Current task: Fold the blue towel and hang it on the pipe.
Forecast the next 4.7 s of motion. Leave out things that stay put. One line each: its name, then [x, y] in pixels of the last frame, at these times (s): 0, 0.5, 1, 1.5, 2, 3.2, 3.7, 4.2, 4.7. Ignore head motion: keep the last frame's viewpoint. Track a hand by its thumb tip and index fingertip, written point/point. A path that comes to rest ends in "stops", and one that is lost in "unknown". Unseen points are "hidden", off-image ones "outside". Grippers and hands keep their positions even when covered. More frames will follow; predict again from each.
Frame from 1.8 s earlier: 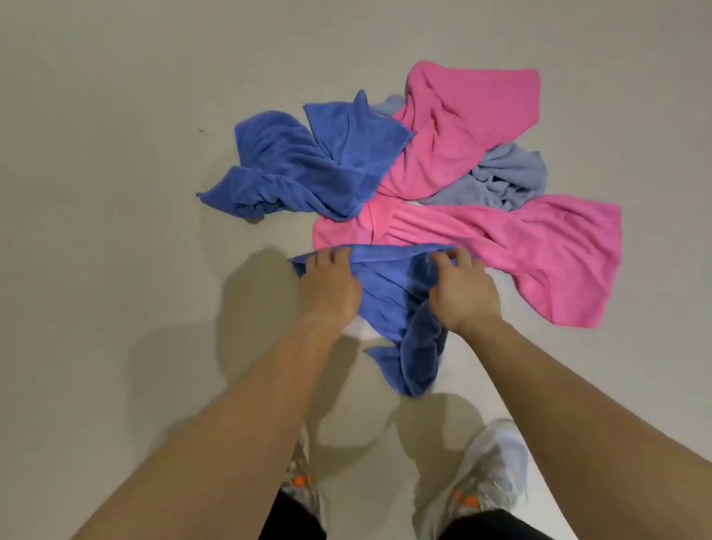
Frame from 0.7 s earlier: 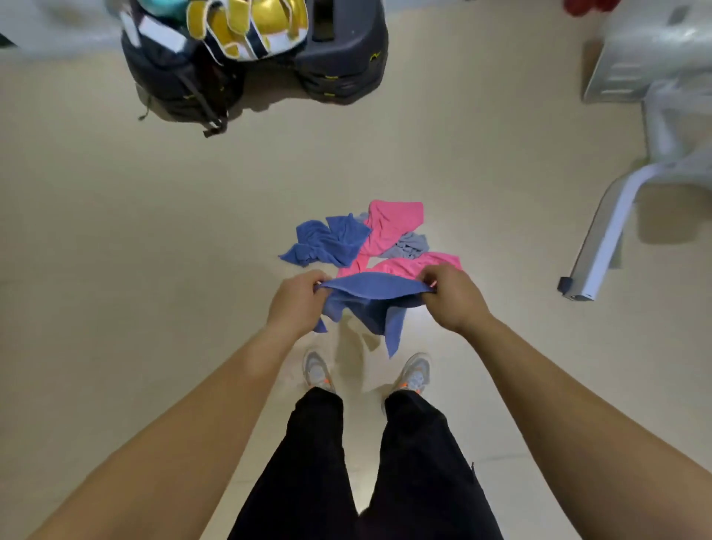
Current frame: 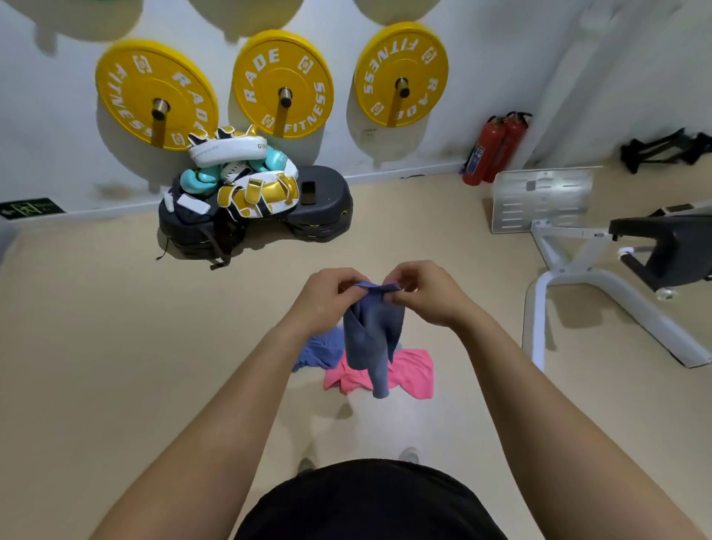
blue towel: [374, 328] [379, 316] [359, 274] [384, 307] [361, 283] [398, 327] [374, 288] [374, 326] [373, 335]
left hand: [360, 289]/[371, 291] [367, 250]/[373, 254] [313, 219]/[315, 215] [369, 253]/[371, 258] [343, 238]/[345, 241] [379, 281]/[386, 278] [341, 254]/[342, 254] [333, 263]/[327, 258] [367, 284]/[369, 286]
right hand: [390, 298]/[389, 294] [379, 263]/[383, 275] [398, 271]/[394, 273] [407, 282]/[398, 282] [388, 281]/[398, 290] [386, 269]/[386, 279] [434, 297]/[419, 293] [409, 293]/[404, 280] [393, 308]/[380, 302]

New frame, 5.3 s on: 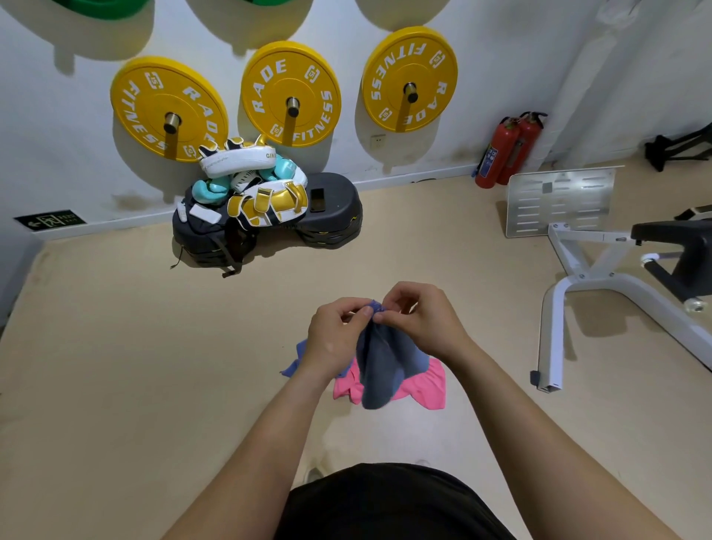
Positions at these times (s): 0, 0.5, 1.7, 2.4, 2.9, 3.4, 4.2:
blue towel: [384, 356] [372, 354] [347, 327] [338, 315] [337, 316] [352, 312] [368, 329]
left hand: [365, 308]/[376, 305] [370, 307]/[381, 303] [309, 271]/[322, 270] [264, 258]/[270, 252] [257, 255]/[260, 248] [252, 268]/[261, 264] [318, 281]/[317, 283]
right hand: [374, 316]/[386, 315] [385, 309]/[382, 309] [388, 328]/[391, 325] [438, 329]/[419, 327] [428, 328]/[425, 338] [429, 296]/[426, 288] [418, 288]/[419, 292]

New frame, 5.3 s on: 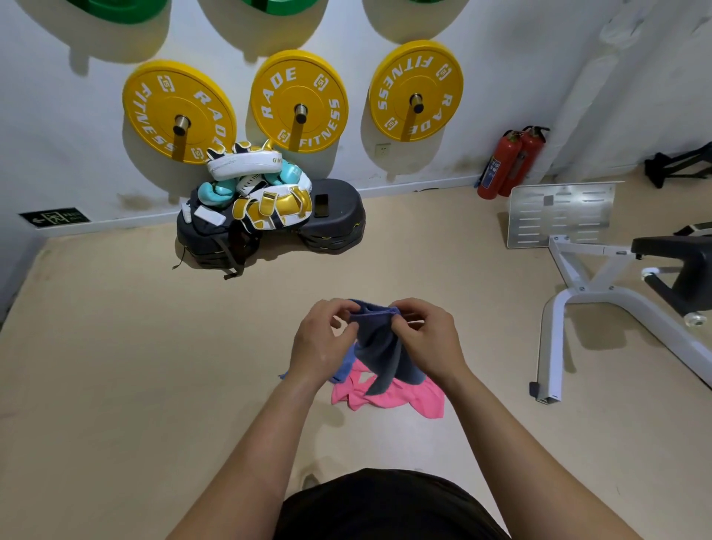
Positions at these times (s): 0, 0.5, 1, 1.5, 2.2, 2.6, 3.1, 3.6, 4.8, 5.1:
blue towel: [380, 345] [376, 344] [372, 322] [365, 306] [372, 285] [381, 315] [386, 345] [379, 331] [352, 339] [369, 330]
left hand: [354, 324]/[361, 310] [327, 330]/[327, 325] [349, 289]/[350, 264] [369, 312]/[353, 293] [284, 272]/[289, 274] [310, 285]/[306, 299] [378, 313]/[381, 317] [384, 307]/[381, 314] [317, 298]/[315, 309] [342, 297]/[338, 309]
right hand: [398, 320]/[386, 316] [417, 314]/[404, 315] [419, 315]/[402, 290] [355, 258]/[357, 262] [464, 252]/[464, 265] [455, 288]/[457, 302] [391, 321]/[388, 315] [399, 342]/[369, 323] [377, 318]/[381, 328] [398, 308]/[402, 318]

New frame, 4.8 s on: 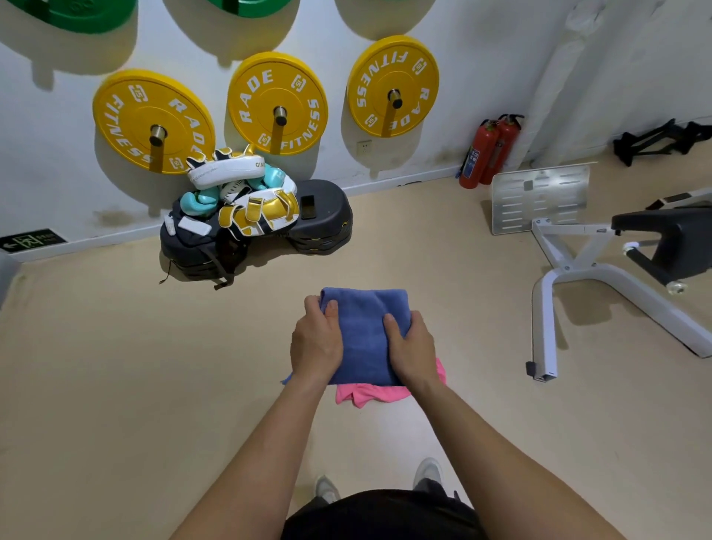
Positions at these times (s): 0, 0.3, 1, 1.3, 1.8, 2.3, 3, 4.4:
blue towel: [365, 336] [380, 326] [554, 179] [610, 99] [616, 23] [621, 5] [598, 19] [602, 21]
left hand: [327, 299]/[325, 310] [350, 296]/[346, 308] [541, 157]/[522, 158] [594, 75]/[579, 79] [605, 2]/[598, 6] outside [583, 12]/[581, 15] [608, 14]/[595, 16]
right hand: [388, 314]/[392, 322] [408, 301]/[412, 311] [581, 160]/[584, 169] [638, 79]/[635, 92] [637, 15]/[634, 19] outside/[637, 3] [611, 13]/[612, 14] [606, 14]/[603, 13]

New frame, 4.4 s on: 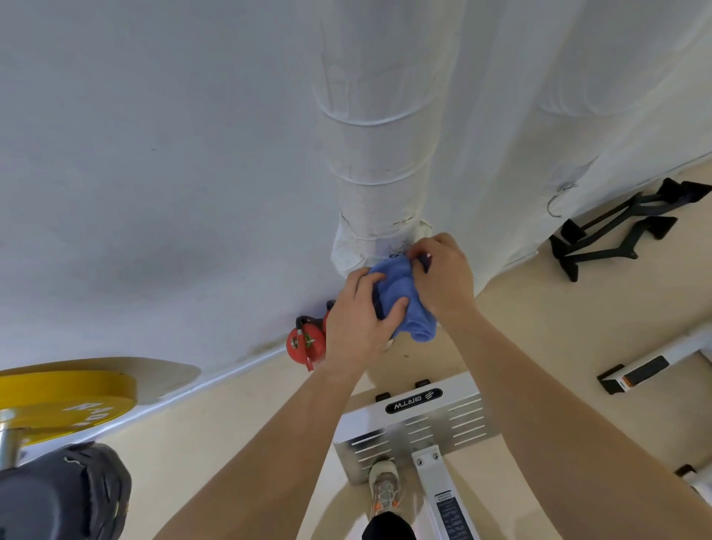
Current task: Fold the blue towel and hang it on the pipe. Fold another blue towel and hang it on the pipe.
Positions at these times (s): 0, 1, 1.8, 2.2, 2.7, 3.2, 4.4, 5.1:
blue towel: [403, 295] [403, 291] [397, 286] [401, 295] [404, 290] [403, 297] [386, 313] [386, 313]
left hand: [405, 297]/[383, 275] [381, 306]/[375, 280] [386, 296]/[377, 288] [384, 296]/[376, 273] [392, 311]/[382, 277] [395, 310]/[384, 271] outside outside
right hand: [417, 258]/[410, 255] [411, 301]/[411, 264] [420, 296]/[416, 272] [417, 298]/[417, 262] [412, 302]/[414, 262] [413, 297]/[408, 262] outside outside

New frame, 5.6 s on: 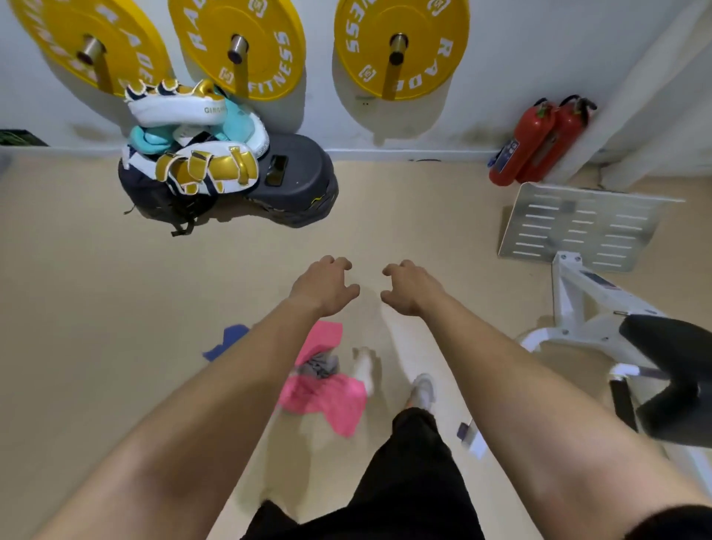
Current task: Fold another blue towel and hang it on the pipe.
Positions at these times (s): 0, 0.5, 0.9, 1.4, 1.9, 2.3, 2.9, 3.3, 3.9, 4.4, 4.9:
blue towel: [228, 341] [228, 341] [228, 341] [249, 349] [249, 349] [240, 373] [230, 373] [224, 349] [219, 356] [228, 310] [224, 292]
left hand: [356, 285]/[347, 264] [179, 413]/[180, 398] [209, 408]/[204, 401] [258, 377]/[252, 369] [254, 374]/[254, 369] [232, 382]/[235, 382] [201, 410]/[193, 423] [173, 356]/[163, 374] [143, 362]/[146, 364] [176, 320]/[172, 311] [199, 362]/[197, 358]
right hand: [387, 292]/[387, 270] [227, 403]/[235, 378] [246, 389]/[247, 375] [270, 364]/[265, 353] [276, 357]/[271, 355] [266, 363]/[264, 363] [201, 317]/[202, 322] [241, 342]/[236, 342] [175, 318]/[174, 323] [145, 285]/[147, 291] [120, 235]/[127, 239]

